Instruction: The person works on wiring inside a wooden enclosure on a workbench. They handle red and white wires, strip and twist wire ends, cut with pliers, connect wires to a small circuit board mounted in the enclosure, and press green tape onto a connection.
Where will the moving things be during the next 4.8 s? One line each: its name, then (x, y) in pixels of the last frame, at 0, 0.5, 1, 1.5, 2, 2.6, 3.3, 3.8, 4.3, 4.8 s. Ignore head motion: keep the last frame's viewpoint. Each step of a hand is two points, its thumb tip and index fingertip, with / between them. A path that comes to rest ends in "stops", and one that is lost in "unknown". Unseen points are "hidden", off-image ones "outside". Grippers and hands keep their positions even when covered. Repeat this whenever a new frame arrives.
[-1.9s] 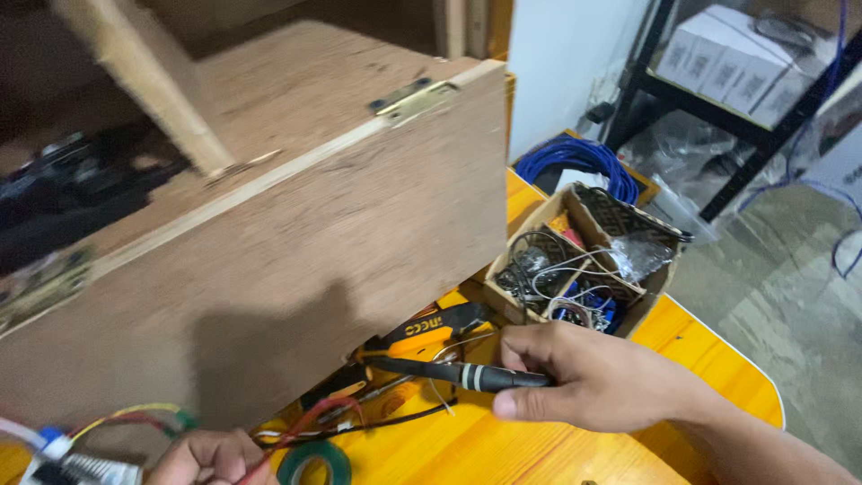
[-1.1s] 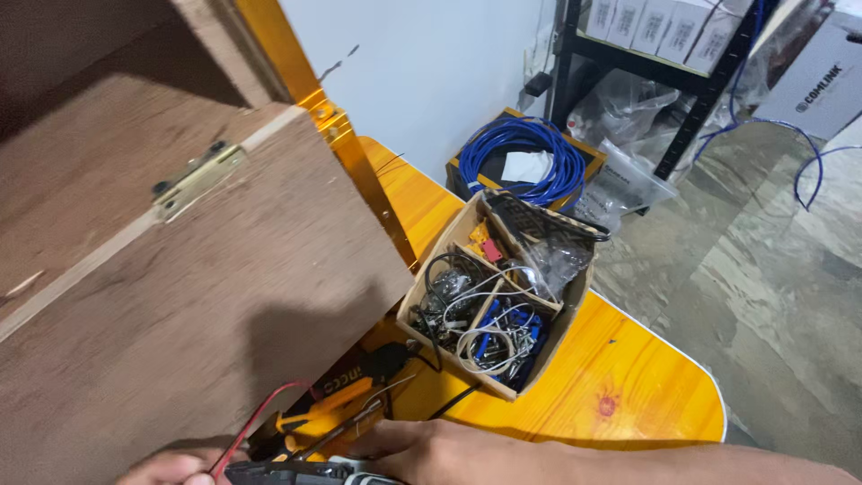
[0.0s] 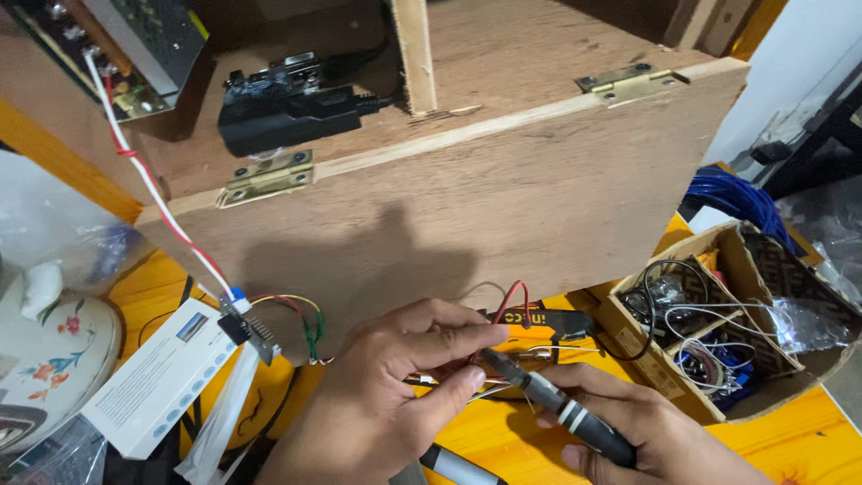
black and grey wire stripper pliers: (550, 396) (555, 399) (554, 396) (541, 380) (491, 381) (516, 390) stops
red and black wire with black connector: (515, 287) (503, 290) (521, 299) (503, 287) (473, 322) (473, 331) (471, 429) (623, 435) hidden hidden
short red and black wire with white connector: hidden hidden hidden (407, 384) (381, 472) outside hidden hidden hidden hidden
left hand: (479, 384)/(508, 337) (469, 386)/(497, 334) (477, 397)/(507, 349) (456, 396)/(490, 337) (366, 445)/(419, 393) outside (345, 458)/(428, 413) (582, 420)/(590, 402) (571, 409)/(573, 402) (556, 389)/(556, 392)
right hand: (568, 461)/(544, 426) (568, 464)/(545, 425) (558, 462)/(553, 432) (559, 451)/(567, 409) (495, 389)/(494, 312) (451, 331)/(448, 323) (463, 413)/(454, 397) (695, 388)/(685, 373) (674, 204)/(657, 181) (606, 198)/(604, 196)

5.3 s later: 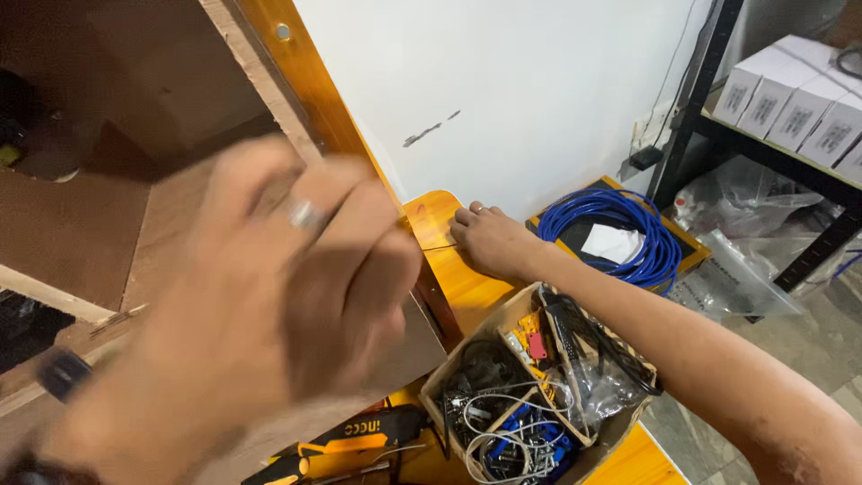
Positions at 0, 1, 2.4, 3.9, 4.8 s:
short red and black wire with white connector: hidden (464, 289) outside outside outside
left hand: (383, 268)/(354, 281) (431, 271)/(424, 287) outside outside outside
right hand: (466, 249)/(464, 237) (466, 230)/(469, 225) (282, 481)/(294, 449) outside outside

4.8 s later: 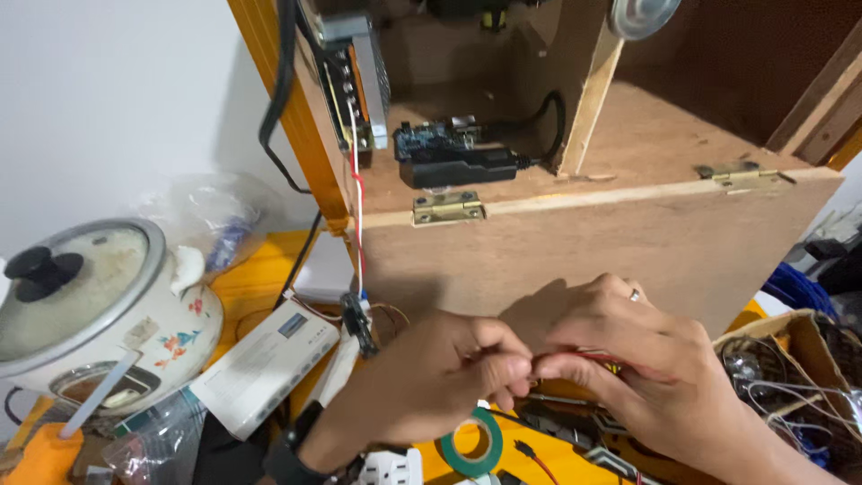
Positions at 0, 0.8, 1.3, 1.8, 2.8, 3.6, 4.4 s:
short red and black wire with white connector: (541, 358) (536, 347) (540, 331) (557, 333) (524, 333) (542, 344) (541, 323)
left hand: (522, 361)/(524, 378) (511, 359)/(509, 353) (523, 353)/(514, 337) (517, 352)/(519, 336) (520, 319)/(540, 318) (538, 353)/(539, 350) (534, 339)/(537, 313)
right hand: (545, 373)/(550, 350) (552, 364)/(553, 339) (550, 341)/(554, 339) (554, 349)/(544, 350) (576, 350)/(560, 318) (561, 354)/(559, 335) (561, 344)/(542, 317)

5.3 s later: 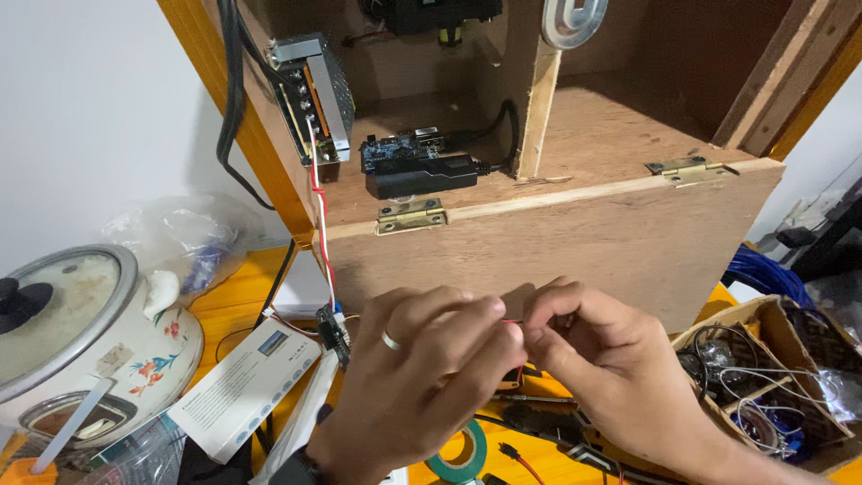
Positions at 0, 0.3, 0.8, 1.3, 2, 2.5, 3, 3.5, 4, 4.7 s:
left hand: (516, 356)/(504, 325) (521, 362)/(511, 326) (504, 327)/(483, 309) (510, 340)/(510, 326) (499, 326)/(504, 307) (502, 340)/(505, 327) (501, 340)/(502, 345) (495, 337)/(512, 342) (501, 353)/(504, 356) (494, 333)/(498, 323)
right hand: (536, 337)/(525, 333) (546, 327)/(531, 320) (535, 348)/(544, 335) (538, 346)/(548, 341) (532, 343)/(536, 326) (533, 350)/(546, 344) (535, 341)/(551, 342) (532, 352)/(527, 328) (603, 272)/(594, 274) (534, 346)/(535, 324)

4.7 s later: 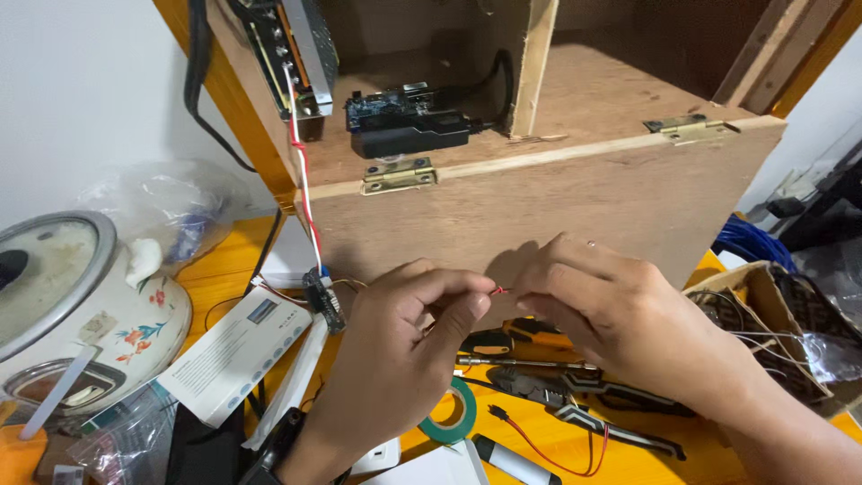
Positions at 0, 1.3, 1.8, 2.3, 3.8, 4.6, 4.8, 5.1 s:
black and grey wire stripper pliers: (566, 401) (566, 401) (566, 401) (528, 386) (455, 364) (487, 346) stops
short red and black wire with white connector: (498, 291) (496, 316) (475, 298) (474, 273) (453, 263) (436, 295) stops
left hand: (485, 301)/(489, 292) (489, 346)/(468, 355) (472, 312)/(473, 323) (465, 291)/(471, 291) (447, 280)/(450, 275) (446, 301)/(439, 311) (446, 304)/(440, 311) (445, 310)/(445, 306)
right hand: (525, 315)/(528, 292) (513, 316)/(512, 297) (556, 389)/(551, 332) (551, 412)/(537, 366) (470, 411)/(493, 381) (471, 380)/(460, 358) (467, 382)/(455, 361) (464, 382)/(452, 357)

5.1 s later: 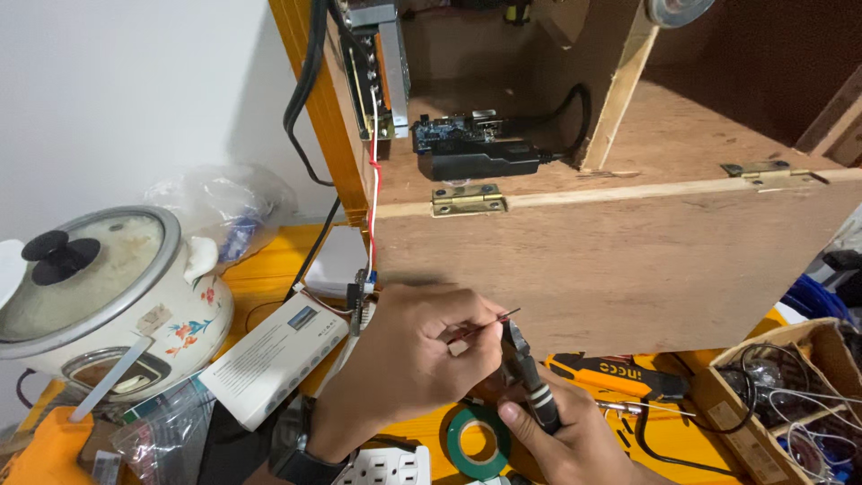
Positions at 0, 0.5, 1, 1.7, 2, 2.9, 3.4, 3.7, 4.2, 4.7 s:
black and grey wire stripper pliers: (531, 379) (533, 381) (532, 381) (608, 321) (634, 297) (569, 342) (556, 343) (551, 343) (551, 343) (557, 352)
short red and black wire with white connector: (493, 321) (509, 322) (513, 321) (522, 308) (564, 350) (534, 323) (519, 330) (515, 333) (515, 344) (510, 343)
left hand: (499, 334)/(498, 331) (504, 335)/(499, 335) (506, 338)/(499, 336) (523, 327)/(521, 315) (566, 366)/(552, 353) (527, 340)/(512, 325) (524, 341)/(505, 305) (523, 345)/(509, 298) (528, 351)/(513, 306) (542, 365)/(509, 352)
right hand: (503, 409)/(490, 381) (501, 410)/(493, 390) (499, 414)/(498, 398) (565, 378)/(561, 345) (584, 362)/(576, 343) (578, 421)/(542, 383) (562, 419)/(532, 383) (554, 423)/(526, 383) (549, 425)/(535, 396) (571, 417)/(549, 382)

